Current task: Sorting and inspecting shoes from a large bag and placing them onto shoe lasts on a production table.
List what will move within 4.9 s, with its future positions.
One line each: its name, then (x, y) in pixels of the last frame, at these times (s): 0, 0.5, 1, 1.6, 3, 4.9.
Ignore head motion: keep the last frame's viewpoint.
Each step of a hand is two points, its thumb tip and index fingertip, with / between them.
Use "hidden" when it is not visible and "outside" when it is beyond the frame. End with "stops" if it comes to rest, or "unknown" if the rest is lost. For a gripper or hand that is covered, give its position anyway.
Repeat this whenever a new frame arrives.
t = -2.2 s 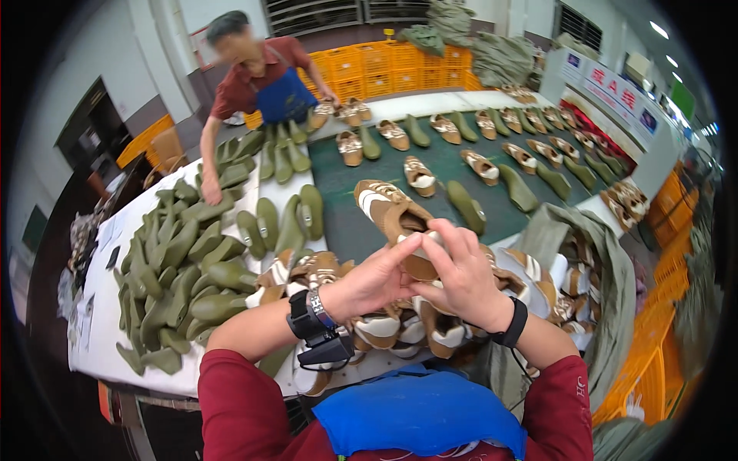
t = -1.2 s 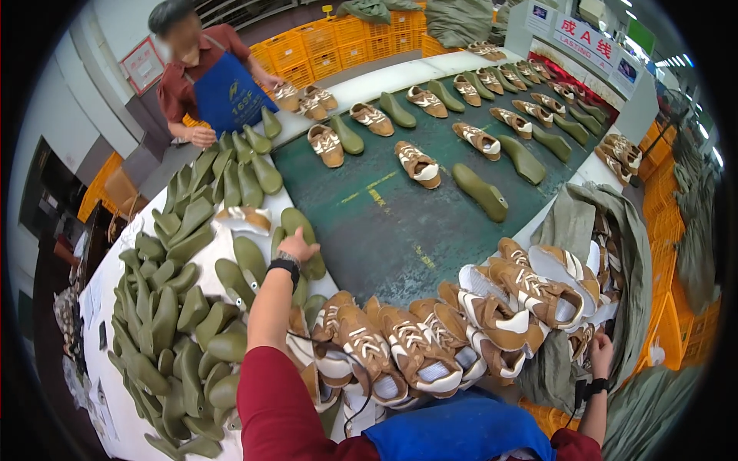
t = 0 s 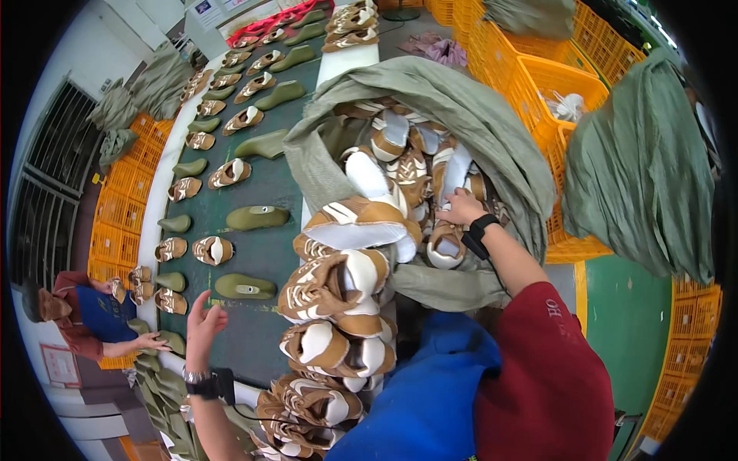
brown and white sneaker upper: (446, 236) (463, 218) (404, 212) (219, 340) (210, 289) (210, 289)
left hand: (217, 308)/(210, 292) (286, 327)/(278, 294) (365, 351)/(371, 314) (234, 351)/(224, 340) (197, 318)/(185, 300) (207, 413)/(196, 414)
right hand: (439, 219)/(448, 197) (468, 212)/(460, 209) (419, 221)/(400, 194) (375, 193)/(360, 174) (433, 147)/(432, 122) (454, 195)/(450, 194)

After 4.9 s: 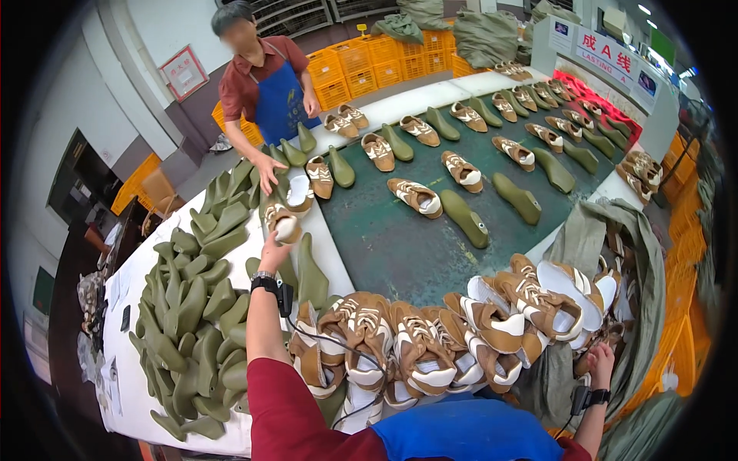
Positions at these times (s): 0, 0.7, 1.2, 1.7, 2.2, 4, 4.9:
brown and white sneaker upper: hidden (621, 279) (630, 289) (503, 298) (422, 377) (386, 263) (386, 263)
brown and white sneaker upper: hidden hidden hidden hidden hidden (602, 355) (655, 273)
left hand: (289, 244)/(277, 232) (418, 435)/(422, 380) (511, 374)/(510, 351) (520, 387)/(519, 357) (373, 423)/(391, 432) (283, 241)/(281, 231) (456, 317)/(478, 276)
right hand: (600, 346)/(598, 343) (610, 279)/(617, 278) (636, 318)/(630, 304) (531, 362)/(520, 331) (495, 298)/(476, 283) (616, 351)/(613, 349) (678, 298)/(671, 294)

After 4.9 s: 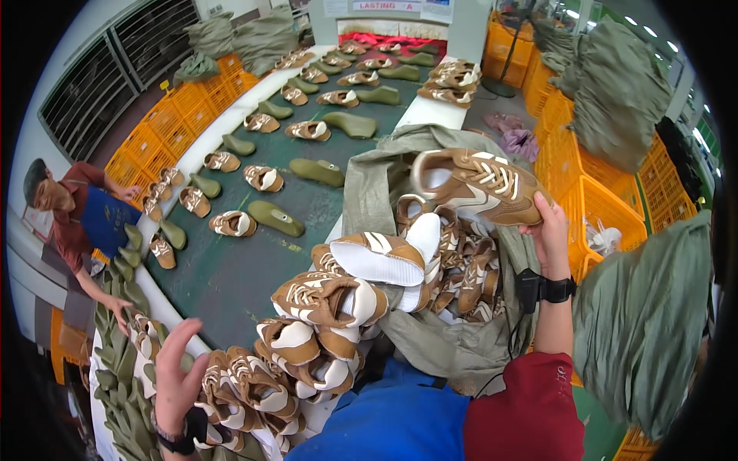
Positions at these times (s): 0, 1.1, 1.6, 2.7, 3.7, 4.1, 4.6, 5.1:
brown and white sneaker upper: (479, 187) (211, 321) (152, 285) (270, 201) (231, 252) (212, 267) (207, 255) (207, 255)
green shoe last: (175, 347) (175, 347) hidden (194, 299) (257, 254) stops
left hand: (204, 363)/(195, 327) (141, 378)/(150, 354) (127, 350)/(78, 311) (193, 289)/(189, 286) (187, 282)/(186, 271) (206, 379)/(199, 360) (196, 399)/(185, 374) (233, 421)/(216, 386)
right hand: (534, 196)/(521, 195) (220, 326)/(215, 317) (100, 343)/(106, 316) (270, 219)/(271, 204) (225, 261)/(223, 250) (223, 276)/(212, 268) (225, 187)/(229, 177) (431, 338)/(434, 321)

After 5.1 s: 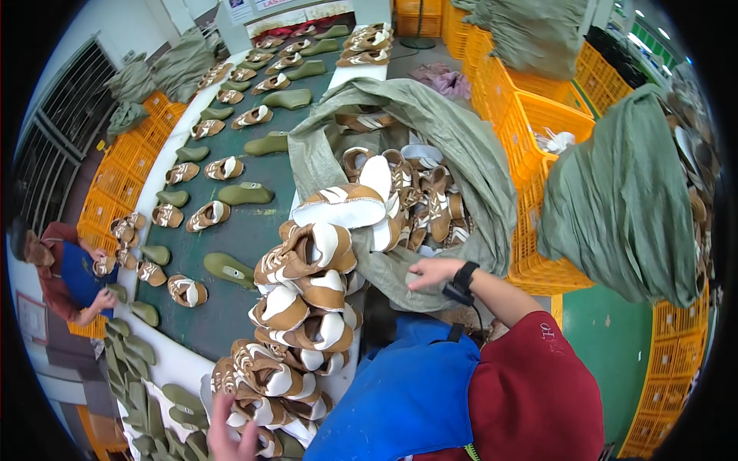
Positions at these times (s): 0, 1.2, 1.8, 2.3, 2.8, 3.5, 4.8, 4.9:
large gray-green woven sack: (406, 194) (406, 194) (466, 178) (479, 194) (451, 207) (439, 183) (392, 201) (389, 201)
brown and white sneaker upper: hidden hidden (265, 217) (257, 234) (257, 209) (328, 192) hidden hidden
left hand: (250, 421)/(221, 391) (359, 246)/(350, 226) (254, 186)/(237, 163) (277, 238)/(246, 226) (259, 221)/(257, 225) (391, 203)/(364, 166) (408, 175)/(399, 142) (429, 209)/(417, 181)
right hand: (409, 279)/(407, 264) (335, 204)/(345, 186) (559, 141)/(542, 136) (516, 187)/(515, 183) (453, 214)/(452, 210) (353, 252)/(347, 249) (471, 109)/(472, 109) (476, 105)/(478, 104)

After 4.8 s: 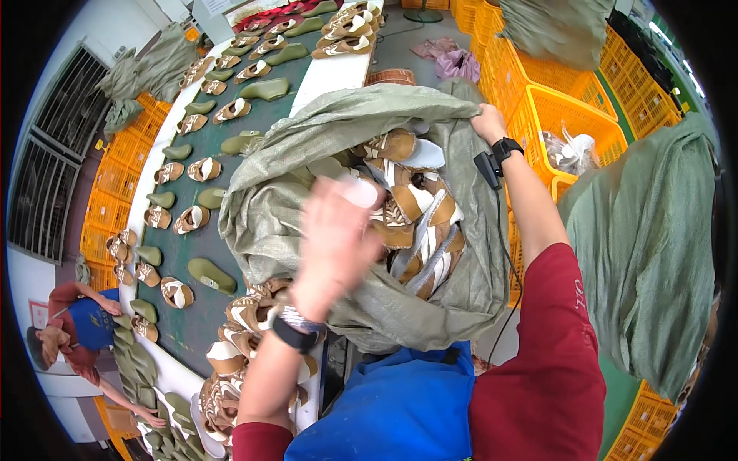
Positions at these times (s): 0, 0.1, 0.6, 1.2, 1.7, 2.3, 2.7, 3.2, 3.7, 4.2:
brown and white sneaker upper: (406, 149) (406, 149) (406, 149) (425, 149) (413, 241) (294, 266) (268, 315) (260, 289) (224, 373) outside
brown and white sneaker upper: hidden hidden hidden hidden hidden hidden hidden (386, 168) (317, 280) (235, 360)
left hand: (357, 244)/(345, 202) (386, 278)/(373, 242) (341, 292)/(322, 263) (354, 292)/(339, 264) (375, 269)/(371, 228) (308, 324)/(309, 305) (296, 378)/(278, 361) (253, 336)/(281, 314) (226, 388)/(261, 368) outside/(211, 442)
right hand: (471, 114)/(474, 113) (477, 111)/(481, 108) (369, 196)/(364, 178) (428, 150)/(434, 151) (490, 211)/(471, 206) (433, 151)/(430, 142) (388, 126)/(385, 111) (423, 154)/(408, 142) (304, 242)/(264, 258) (161, 402)/(153, 407)

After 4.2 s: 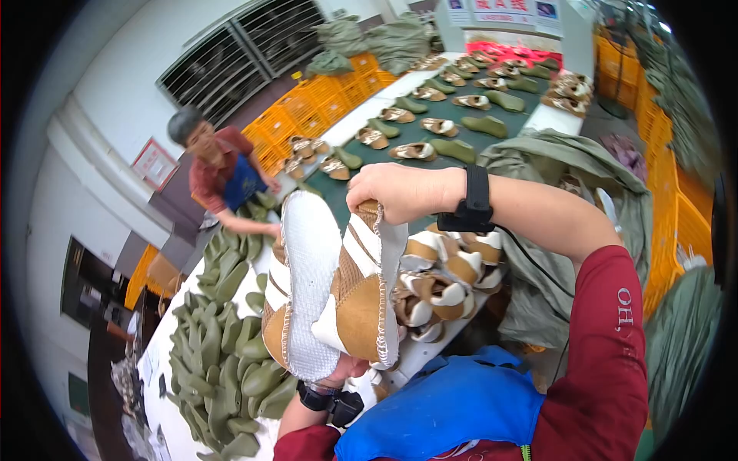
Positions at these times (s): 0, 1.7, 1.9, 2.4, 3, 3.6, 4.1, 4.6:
large gray-green woven sack: (559, 248) (559, 248) (559, 248) (559, 248) (559, 248) (559, 248) (559, 242) (582, 223)
brown and white sneaker upper: (300, 282) (230, 247) (230, 247) (230, 247) (230, 247) hidden hidden hidden
brown and white sneaker upper: (363, 288) (274, 260) (274, 260) (274, 260) (274, 260) hidden hidden hidden
brown and white sneaker upper: hidden (415, 254) (399, 234) (346, 185) (343, 235) (332, 227) stops
brown and white sneaker upper: hidden (297, 309) (290, 321) (284, 324) (282, 326) (289, 325) (314, 317) (314, 317)
left hand: (333, 317)/(358, 298) (298, 338)/(284, 319) (293, 342)/(285, 332) (301, 353)/(284, 342) (315, 365)/(296, 348) (301, 366)/(286, 353) (392, 330)/(385, 299) (546, 305)/(556, 280)
right hand: (383, 212)/(359, 213) (425, 253)/(430, 242) (418, 246)/(416, 234) (366, 167)/(365, 167) (344, 234)/(339, 230) (357, 176)/(351, 174) (516, 341)/(518, 339) (595, 260)/(591, 253)

